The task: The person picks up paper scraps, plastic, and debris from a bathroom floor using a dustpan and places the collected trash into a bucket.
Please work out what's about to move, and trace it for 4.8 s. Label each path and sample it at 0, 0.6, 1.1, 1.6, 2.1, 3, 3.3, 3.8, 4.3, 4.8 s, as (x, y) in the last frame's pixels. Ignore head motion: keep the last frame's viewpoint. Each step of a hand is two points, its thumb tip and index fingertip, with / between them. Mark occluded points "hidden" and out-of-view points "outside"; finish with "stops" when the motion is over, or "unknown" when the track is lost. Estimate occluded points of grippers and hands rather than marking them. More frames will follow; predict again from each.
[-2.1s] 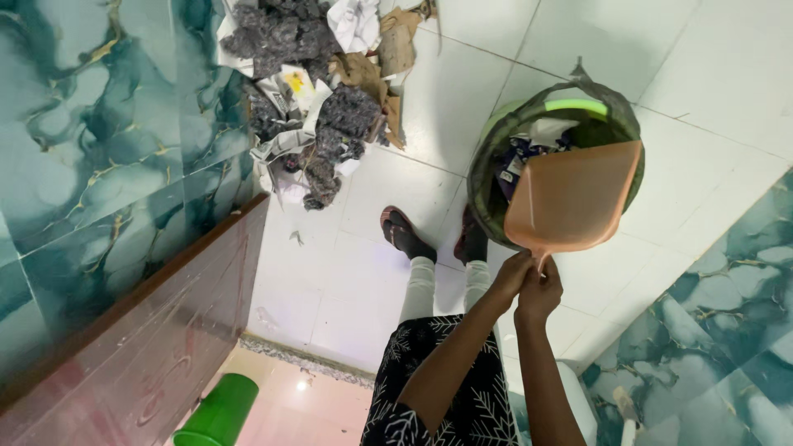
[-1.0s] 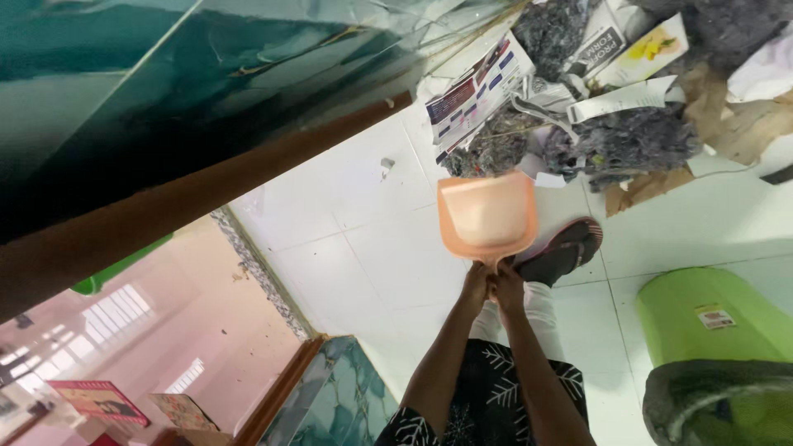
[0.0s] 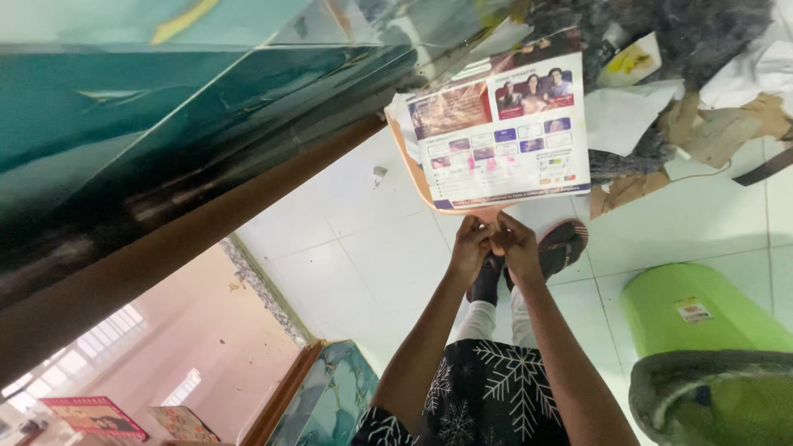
peach plastic dustpan: (452, 180) (565, 355) (635, 433) outside outside outside outside outside (751, 413) (737, 396)
printed color flyer: (498, 130) (619, 345) outside outside outside outside outside outside outside outside
left hand: (489, 227)/(486, 223) (559, 434)/(559, 420) outside outside outside outside outside outside (729, 428)/outside (722, 398)/(711, 411)
right hand: (496, 231)/(491, 223) (555, 437)/(548, 417) outside outside outside outside outside outside (711, 431)/(704, 434) (726, 417)/(726, 418)

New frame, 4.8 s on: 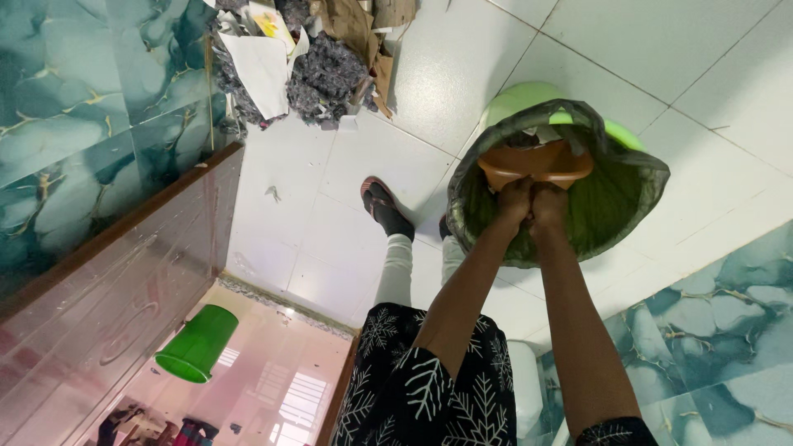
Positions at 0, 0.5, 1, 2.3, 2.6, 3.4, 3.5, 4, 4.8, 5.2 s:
peach plastic dustpan: (535, 165) (544, 198) (679, 206) (664, 201) (548, 170) (362, 125) (350, 117) (319, 99) (383, 119) (323, 89)
printed color flyer: (531, 145) (527, 154) (522, 164) (522, 164) hidden hidden hidden hidden hidden hidden
gray lint clump: (327, 79) (327, 79) (327, 79) (327, 79) (327, 79) (327, 79) (315, 82) (306, 80) (292, 77) hidden
left hand: (530, 175)/(537, 188) (531, 252)/(533, 253) (605, 311)/(607, 286) (585, 291)/(603, 266) (468, 292)/(475, 272) (391, 164)/(399, 170) (380, 158)/(389, 164) (362, 154)/(370, 150) (398, 176)/(409, 173) (353, 135)/(364, 136)
right hand: (536, 186)/(533, 188) (538, 263)/(535, 258) (605, 317)/(609, 299) (583, 287)/(562, 285) (476, 298)/(486, 279) (379, 170)/(377, 171) (366, 163)/(362, 165) (337, 160)/(336, 147) (381, 182)/(383, 173) (329, 138)/(328, 136)

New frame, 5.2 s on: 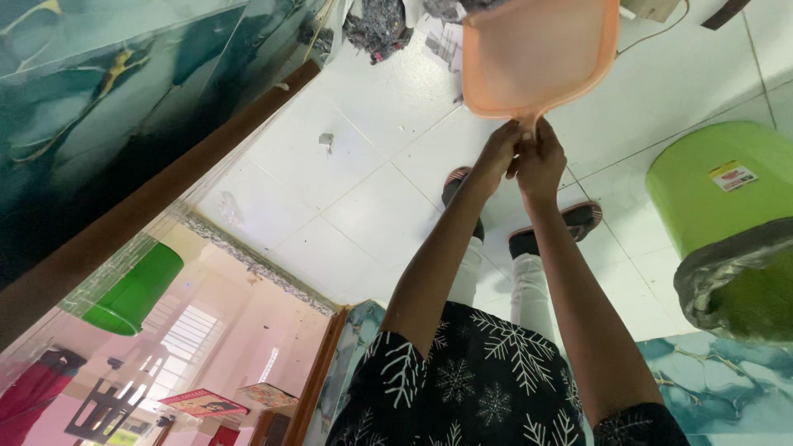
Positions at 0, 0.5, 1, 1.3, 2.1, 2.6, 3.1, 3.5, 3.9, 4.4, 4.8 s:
peach plastic dustpan: (538, 56) (494, 56) (493, 63) (469, 40) (464, 21) (530, 105) (646, 294) (676, 330) (661, 310) (653, 301) (739, 332)
gray lint clump: hidden hidden hidden hidden outside (510, 49) (640, 240) (662, 269) (646, 243) (645, 238) (719, 227)
left hand: (518, 128)/(531, 135) (489, 130)/(502, 129) (494, 138)/(507, 147) (478, 84)/(490, 87) (471, 84)/(484, 88) (514, 187)/(520, 183) (584, 354)/(579, 351) (599, 379)/(599, 362) (577, 352)/(582, 337) (594, 347)/(589, 333) (681, 378)/(669, 371)
right hand: (527, 129)/(518, 123) (505, 139)/(511, 116) (503, 145)/(502, 126) (488, 89)/(481, 84) (478, 93)/(473, 73) (532, 200)/(524, 191) (579, 364)/(581, 340) (599, 395)/(607, 365) (597, 379)/(597, 354) (760, 367)/outside outside

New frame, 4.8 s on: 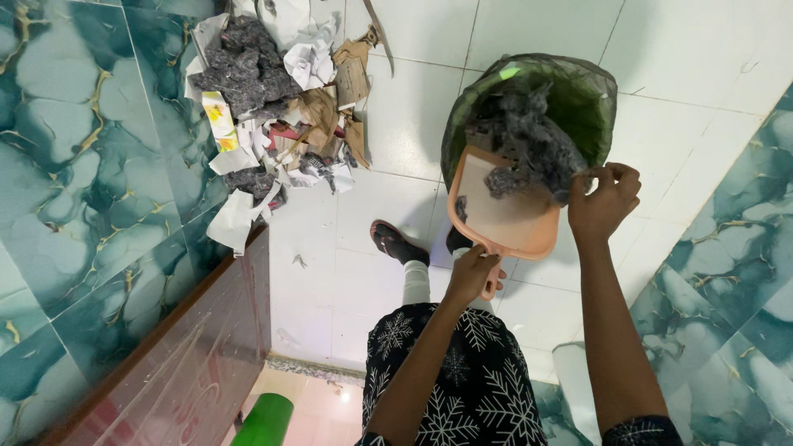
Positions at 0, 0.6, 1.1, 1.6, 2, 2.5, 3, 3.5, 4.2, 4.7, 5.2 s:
peach plastic dustpan: (506, 208) (506, 205) (479, 214) (395, 224) (366, 212) (330, 183) (322, 185) (343, 215) (261, 219) (255, 216) (312, 207)
gray lint clump: (530, 139) (497, 132) stops
folded white printed paper: (232, 221) (232, 221) (232, 221) (232, 221) (232, 221) (232, 221) (232, 221) (232, 221) (207, 248) (240, 239) (294, 238)
left hand: (496, 257)/(500, 257) (506, 247)/(500, 251) (467, 287)/(463, 289) (416, 273)/(422, 265) (395, 239)/(396, 237) (362, 213)/(365, 205) (351, 218)/(353, 209) (379, 242)/(379, 235) (287, 225)/(290, 216) (306, 226)/(307, 217) (364, 241)/(369, 234)
right hand: (578, 177)/(589, 174) (538, 265)/(536, 265) (476, 307)/(467, 303) (420, 289)/(420, 279) (402, 248)/(404, 252) (353, 223)/(347, 220) (355, 226)/(350, 218) (381, 250)/(380, 242) (294, 223)/(288, 218) (315, 222)/(305, 216) (370, 242)/(367, 233)

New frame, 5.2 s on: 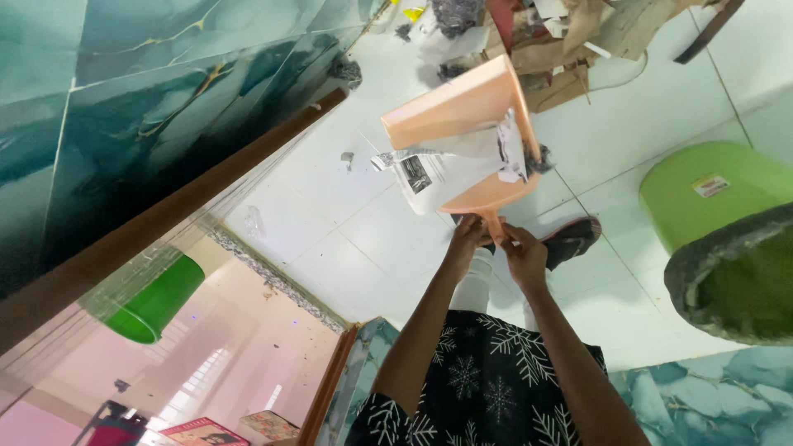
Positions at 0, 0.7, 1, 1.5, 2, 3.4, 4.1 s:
peach plastic dustpan: (461, 139) (754, 319) outside outside outside (425, 99) (420, 88)
folded white printed paper: (440, 167) (745, 301) outside outside stops
left hand: (483, 223)/(491, 218) (655, 409)/(655, 385) outside/(763, 432) outside outside (449, 157)/(449, 146) (438, 159)/(436, 142)
right hand: (500, 236)/(504, 223) (621, 414)/(616, 388) (666, 437)/(667, 417) (654, 441)/(668, 437) outside/(693, 437) (462, 151)/(457, 153) (445, 156)/(440, 156)

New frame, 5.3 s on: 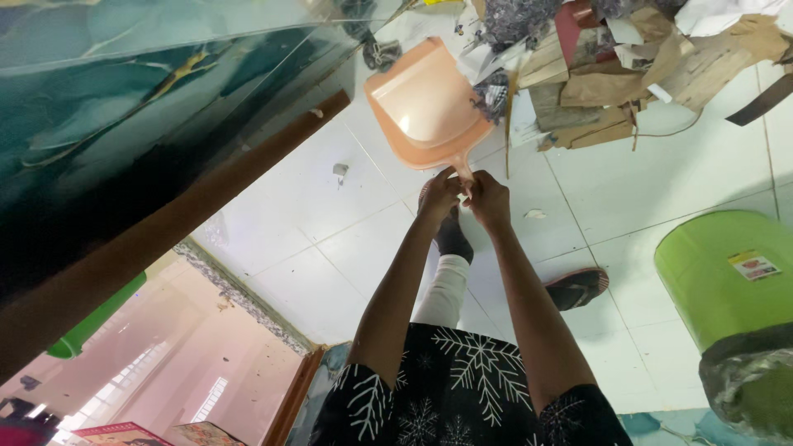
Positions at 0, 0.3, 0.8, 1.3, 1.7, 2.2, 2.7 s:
peach plastic dustpan: (429, 107) (410, 91) (425, 106) (653, 303) outside (769, 411) (739, 172)
white paper strip with fine print: hidden (422, 20) (450, 20) (792, 302) outside outside outside
small gray lint wad: (383, 55) (367, 58) (371, 67) (702, 244) outside hidden hidden
left hand: (459, 188)/(460, 169) (435, 166)/(437, 148) (456, 191)/(454, 183) (572, 388)/(576, 369) outside outside (685, 372)/(682, 347)
right hand: (470, 181)/(468, 184) (448, 161)/(446, 162) (470, 189)/(466, 185) (581, 400)/(571, 382) outside outside outside

